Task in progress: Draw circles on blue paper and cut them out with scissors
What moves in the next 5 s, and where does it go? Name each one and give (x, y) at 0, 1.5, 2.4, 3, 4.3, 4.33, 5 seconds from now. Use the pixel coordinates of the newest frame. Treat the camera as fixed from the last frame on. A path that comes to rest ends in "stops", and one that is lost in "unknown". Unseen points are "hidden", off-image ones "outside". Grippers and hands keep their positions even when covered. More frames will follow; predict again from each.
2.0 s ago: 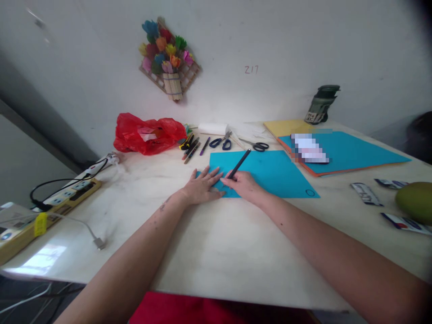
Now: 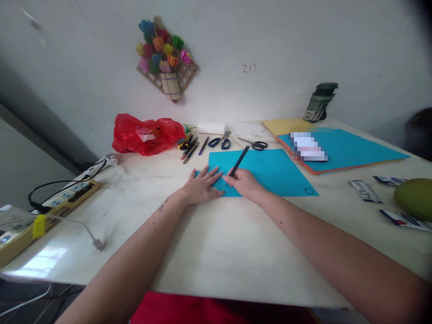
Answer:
black pencil: (238, 162) (249, 166) (237, 166) (235, 165) stops

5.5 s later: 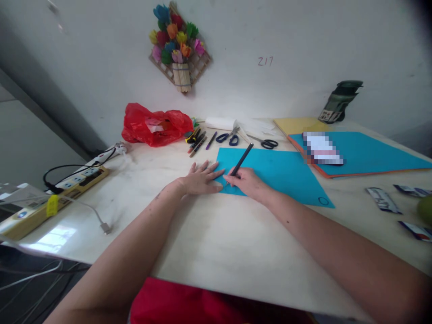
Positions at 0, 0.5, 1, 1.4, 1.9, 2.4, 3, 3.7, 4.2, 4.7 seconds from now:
black pencil: (241, 161) (241, 161) (240, 161) (241, 160) (241, 160) (241, 160) (241, 160) (247, 159) (249, 162) (249, 167)

